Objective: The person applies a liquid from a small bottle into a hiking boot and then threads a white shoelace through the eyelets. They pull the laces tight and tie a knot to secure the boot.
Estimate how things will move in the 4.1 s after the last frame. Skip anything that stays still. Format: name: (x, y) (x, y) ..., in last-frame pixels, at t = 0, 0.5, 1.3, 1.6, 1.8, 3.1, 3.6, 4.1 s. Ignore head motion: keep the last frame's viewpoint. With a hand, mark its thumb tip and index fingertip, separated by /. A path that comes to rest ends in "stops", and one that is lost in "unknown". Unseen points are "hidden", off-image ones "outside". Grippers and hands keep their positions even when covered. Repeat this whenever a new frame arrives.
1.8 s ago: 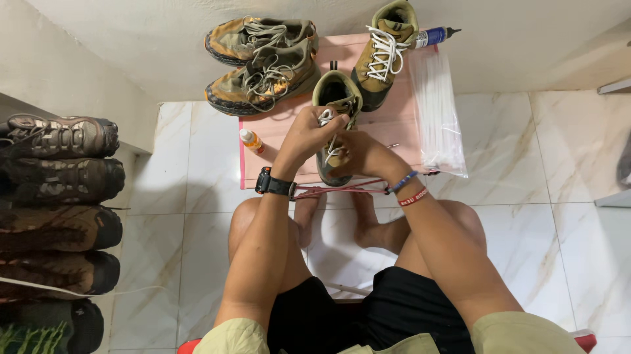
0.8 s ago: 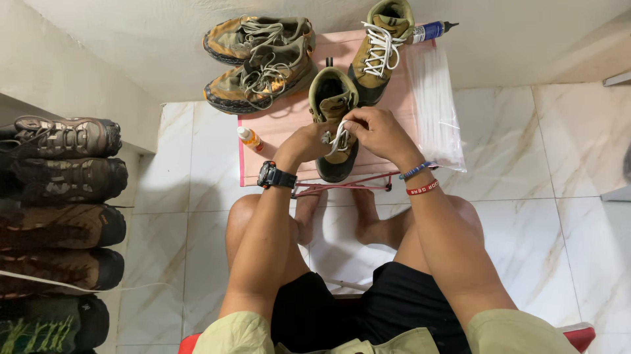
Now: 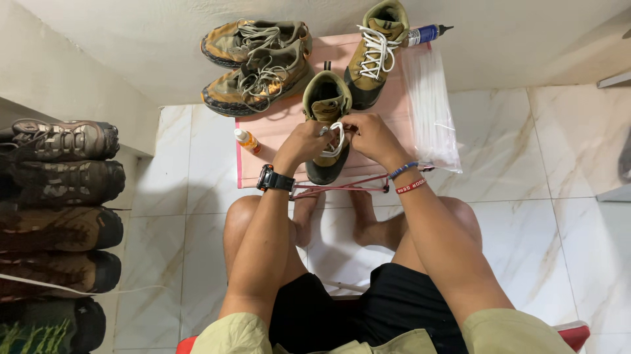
white shoelace: (336, 138) (334, 146) (327, 140) (328, 137) (328, 137) (336, 135) (337, 111) (330, 130)
left hand: (335, 132)/(331, 142) (331, 139)/(334, 150) (325, 132)/(322, 140) (328, 125)/(328, 132) (329, 125)/(325, 134) (324, 112)/(325, 123) (325, 108)/(327, 120) (333, 100)/(333, 121)
right hand: (347, 132)/(336, 130) (328, 144)/(335, 145) (332, 141)/(328, 141) (331, 152)/(332, 150) (321, 163)/(328, 159) (351, 106)/(348, 114) (326, 135)/(330, 128) (335, 120)/(327, 125)

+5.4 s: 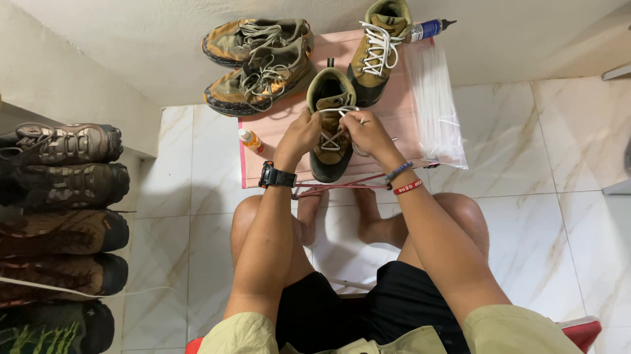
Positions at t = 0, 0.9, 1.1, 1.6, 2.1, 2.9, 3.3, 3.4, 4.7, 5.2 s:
white shoelace: (334, 126) (338, 137) (338, 139) (341, 141) (342, 141) (340, 140) (346, 139) (346, 139) (390, 136) (381, 144)
left hand: (317, 116)/(317, 126) (285, 80)/(298, 88) (281, 76)/(296, 61) (297, 94)/(308, 98) (311, 144)/(307, 143) (299, 80)/(306, 96) (321, 142)/(327, 140) (310, 145)/(323, 142) (334, 146)/(340, 151) (340, 147)/(342, 144)
right hand: (343, 121)/(342, 132) (434, 66)/(426, 83) (432, 63)/(422, 79) (416, 69)/(407, 83) (386, 85)/(385, 97) (390, 83)/(382, 92) (397, 81)/(387, 84) (404, 77)/(391, 77) (458, 66)/(457, 64) (390, 82)/(389, 81)

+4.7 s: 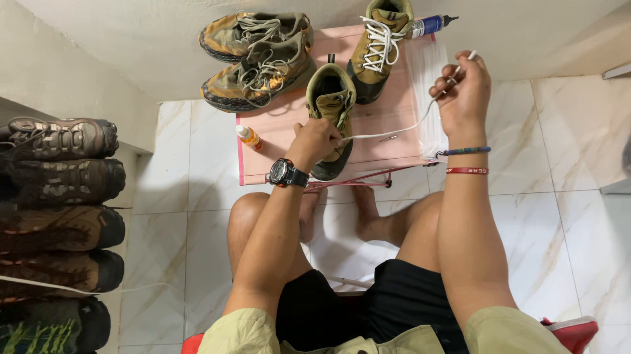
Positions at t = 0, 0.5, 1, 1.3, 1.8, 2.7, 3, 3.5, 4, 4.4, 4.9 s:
white shoelace: (389, 133) (380, 141) (378, 141) (371, 142) (334, 123) (341, 123) (334, 127) (347, 130) (339, 140) (328, 130) (333, 132)
left hand: (333, 142)/(339, 148) (339, 143)/(341, 141) (340, 128)/(344, 129) (334, 106)/(333, 114) (331, 91)/(340, 94) (328, 86)/(337, 89) (329, 88)/(340, 93) (356, 115)/(356, 101) (310, 84)/(313, 93) (321, 83)/(321, 86) (339, 140)/(330, 128)
right hand: (460, 62)/(459, 59) (390, 77)/(389, 77) (385, 83)/(383, 79) (366, 103)/(362, 98) (347, 127)/(336, 129) (398, 96)/(386, 100) (373, 120)/(359, 83) (362, 82)/(349, 86) (341, 124)/(344, 117) (329, 128)/(334, 133) (334, 128)/(337, 137)

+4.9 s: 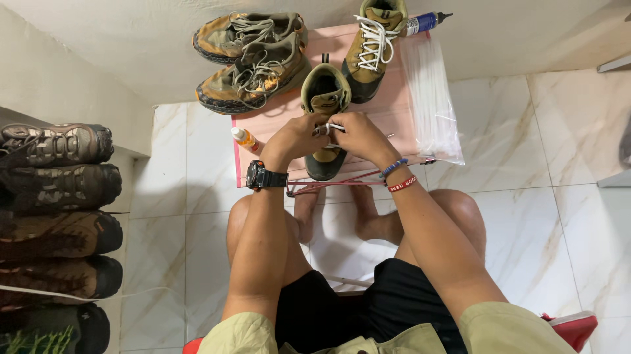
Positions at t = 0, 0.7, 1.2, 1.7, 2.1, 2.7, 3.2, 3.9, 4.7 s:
white shoelace: (328, 131) (327, 133) (327, 139) (337, 145) (334, 143) (331, 143) (345, 143) (337, 143) (338, 144)
left hand: (335, 139)/(326, 127) (301, 116)/(305, 120) (310, 141)/(305, 123) (318, 138)/(314, 138) (295, 136)/(294, 132) (311, 123)/(303, 123) (345, 113)/(338, 111) (323, 119)/(327, 124) (325, 132)/(330, 135)
right hand: (330, 127)/(332, 136) (343, 141)/(350, 135) (343, 143)/(347, 140) (361, 124)/(355, 129) (356, 126)/(354, 127) (359, 124)/(354, 126) (350, 117)/(343, 116) (351, 136)/(347, 133) (349, 139)/(343, 135)

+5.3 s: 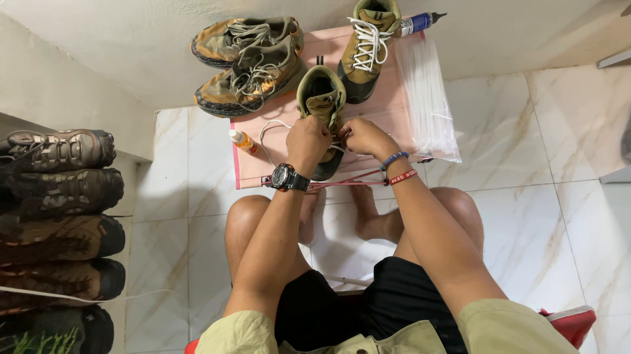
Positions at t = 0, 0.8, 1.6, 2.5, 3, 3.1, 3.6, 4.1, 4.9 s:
white shoelace: (335, 147) (335, 147) (341, 143) (325, 141) (334, 129) (340, 130) (344, 113) (341, 119) (331, 118)
left hand: (325, 136)/(327, 134) (327, 135)/(329, 137) (331, 124)/(335, 125) (293, 84)/(312, 80) (317, 109)/(326, 108) (339, 116)/(347, 111) (333, 101)/(339, 113) (335, 102)/(342, 112) (338, 101)/(347, 101)
right hand: (349, 142)/(338, 140) (343, 139)/(336, 136) (349, 107)/(348, 107) (340, 132)/(338, 138) (352, 85)/(347, 83) (352, 83)/(345, 81) (356, 119)/(341, 110) (338, 122)/(341, 127) (338, 116)/(320, 112)

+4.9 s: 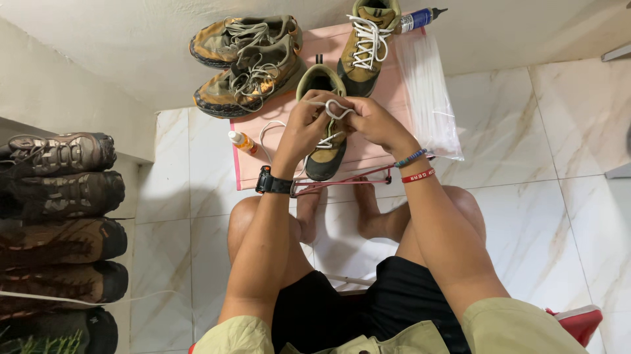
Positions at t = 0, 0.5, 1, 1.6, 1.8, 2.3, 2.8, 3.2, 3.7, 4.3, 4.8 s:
white shoelace: (331, 118) (339, 135) (324, 141) (323, 144) (322, 144) (320, 146) (317, 149) stops
left hand: (338, 101)/(347, 100) (318, 146)/(303, 140) (326, 123)/(327, 119) (303, 130)/(301, 131) (300, 133)/(296, 122) (295, 150)/(287, 141) (296, 142)/(304, 139) stops
right hand: (338, 115)/(320, 112) (370, 111)/(392, 84) (324, 116)/(321, 108) (329, 117)/(326, 115) (329, 123)/(324, 120) (326, 127)/(320, 125) (322, 133)/(317, 131) (317, 135)/(315, 134) (317, 136)/(317, 136) (317, 137)/(316, 138) (313, 136)/(311, 136)

